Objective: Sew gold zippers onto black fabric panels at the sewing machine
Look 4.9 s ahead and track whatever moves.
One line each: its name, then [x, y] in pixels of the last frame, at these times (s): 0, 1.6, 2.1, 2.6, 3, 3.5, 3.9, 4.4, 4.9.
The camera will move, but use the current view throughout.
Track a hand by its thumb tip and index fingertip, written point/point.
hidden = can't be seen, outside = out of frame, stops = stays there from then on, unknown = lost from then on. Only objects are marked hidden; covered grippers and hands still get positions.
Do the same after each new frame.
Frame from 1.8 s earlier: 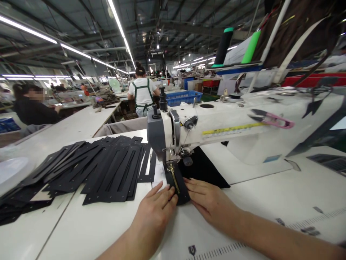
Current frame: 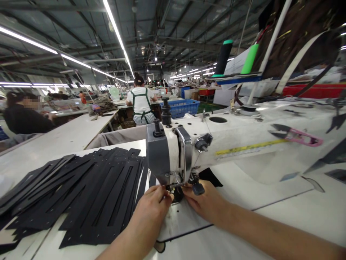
black fabric panel with gold zipper and slotted trim: [181, 192] [216, 207] [206, 197] [212, 204] [208, 190] [213, 190] [213, 190] [209, 185] [209, 183]
left hand: [170, 202]/[174, 201] [171, 230]/[176, 233] outside [174, 215]/[178, 208] [166, 195]/[171, 199] [169, 207]/[176, 203] [173, 207]/[178, 205] [172, 201]/[176, 202] [171, 197]/[174, 200]

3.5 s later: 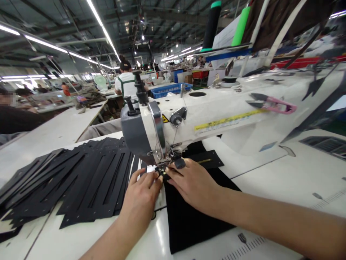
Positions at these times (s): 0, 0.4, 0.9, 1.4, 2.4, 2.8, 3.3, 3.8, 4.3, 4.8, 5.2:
black fabric panel with gold zipper and slotted trim: [197, 166] [197, 166] [194, 162] [194, 160] [187, 219] [194, 216] [197, 203] [194, 219] [197, 213] [202, 210] [193, 219]
left hand: [157, 185]/[165, 181] [160, 184]/[166, 182] [160, 180]/[164, 180] [159, 177]/[163, 179] [146, 216]/[159, 206] [169, 204]/[173, 193] [169, 187]/[173, 194] [165, 247]/[176, 242] [163, 197]/[169, 196] [164, 196]/[168, 196] [162, 197]/[165, 192]
right hand: [170, 182]/[168, 178] [172, 181]/[166, 174] [171, 178]/[165, 175] [171, 176]/[166, 176] outside/[198, 239] [205, 205]/[207, 218] outside [195, 164]/[190, 164] [196, 164]/[191, 146] [190, 153]/[193, 155] [178, 182]/[173, 174]

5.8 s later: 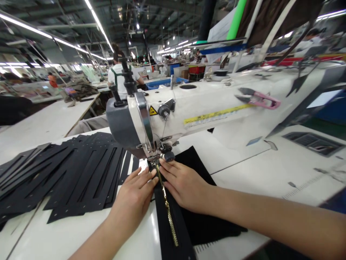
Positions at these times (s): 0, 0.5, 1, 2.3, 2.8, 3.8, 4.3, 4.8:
black fabric panel with gold zipper and slotted trim: [181, 213] [178, 202] [180, 207] [180, 191] [179, 190] [172, 169] [166, 181] [168, 181]
left hand: [150, 185]/[159, 180] [150, 182]/[158, 179] [150, 186]/[160, 180] [154, 209]/[165, 199] [152, 207]/[164, 198] [149, 178]/[157, 175] [149, 190]/[159, 178] [151, 190]/[161, 179]
right hand: [163, 182]/[158, 168] [164, 179]/[156, 166] [171, 185]/[165, 185] [178, 236]/[166, 221] [179, 235]/[166, 226] [165, 193]/[158, 190] [159, 167]/[163, 170] [159, 158]/[164, 162]

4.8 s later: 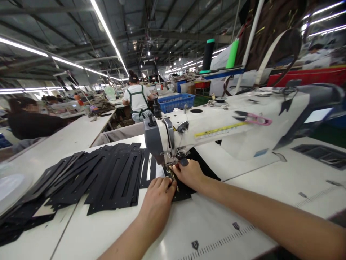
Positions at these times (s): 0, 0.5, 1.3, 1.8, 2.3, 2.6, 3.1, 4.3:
black fabric panel with gold zipper and slotted trim: [184, 186] [188, 175] [184, 170] [181, 168] [176, 170] [176, 170] [175, 170] [190, 168]
left hand: [170, 193]/[178, 184] [171, 198]/[179, 195] [167, 191]/[173, 185] [169, 185]/[173, 185] [169, 178]/[171, 179] [168, 177]/[170, 179] [168, 176]/[170, 178] [196, 201]/[197, 182]
right hand: [175, 166]/[178, 170] [184, 200]/[175, 191] [180, 187]/[174, 178] [179, 182]/[173, 176] [178, 174]/[173, 176] [176, 173]/[173, 174] [177, 174]/[173, 174] [203, 181]/[200, 184]

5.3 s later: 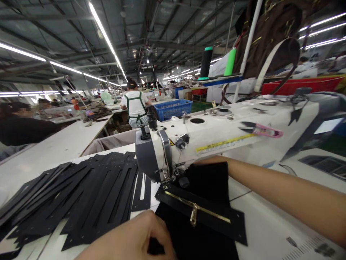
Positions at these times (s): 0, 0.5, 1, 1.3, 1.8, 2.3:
black fabric panel with gold zipper and slotted trim: [197, 209] [199, 193] [200, 196] [200, 187] [199, 184] [198, 181]
left hand: [175, 248]/outside [215, 242]/[225, 223] [164, 208]/[169, 203] [165, 204]/[170, 201] [167, 204]/[170, 201] [167, 198]/[169, 197]

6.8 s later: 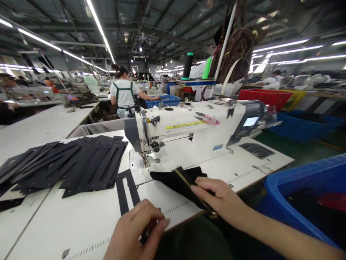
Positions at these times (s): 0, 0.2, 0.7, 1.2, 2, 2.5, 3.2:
black fabric panel with gold zipper: [184, 182] [187, 191] [180, 197] [216, 181] [176, 183] [174, 183] [172, 189]
black slotted trim strip: [128, 195] [128, 199] [128, 199] [128, 199] [128, 199] [130, 193] [132, 211]
left hand: [164, 218]/[165, 224] [176, 191]/[173, 191] [166, 182]/[160, 188] [177, 171]/[172, 177] [171, 215]/[156, 171] [157, 237]/[163, 207] [121, 215]/[135, 199]
right hand: [191, 190]/[201, 207] [183, 179]/[189, 197] [171, 172]/[172, 172] unknown

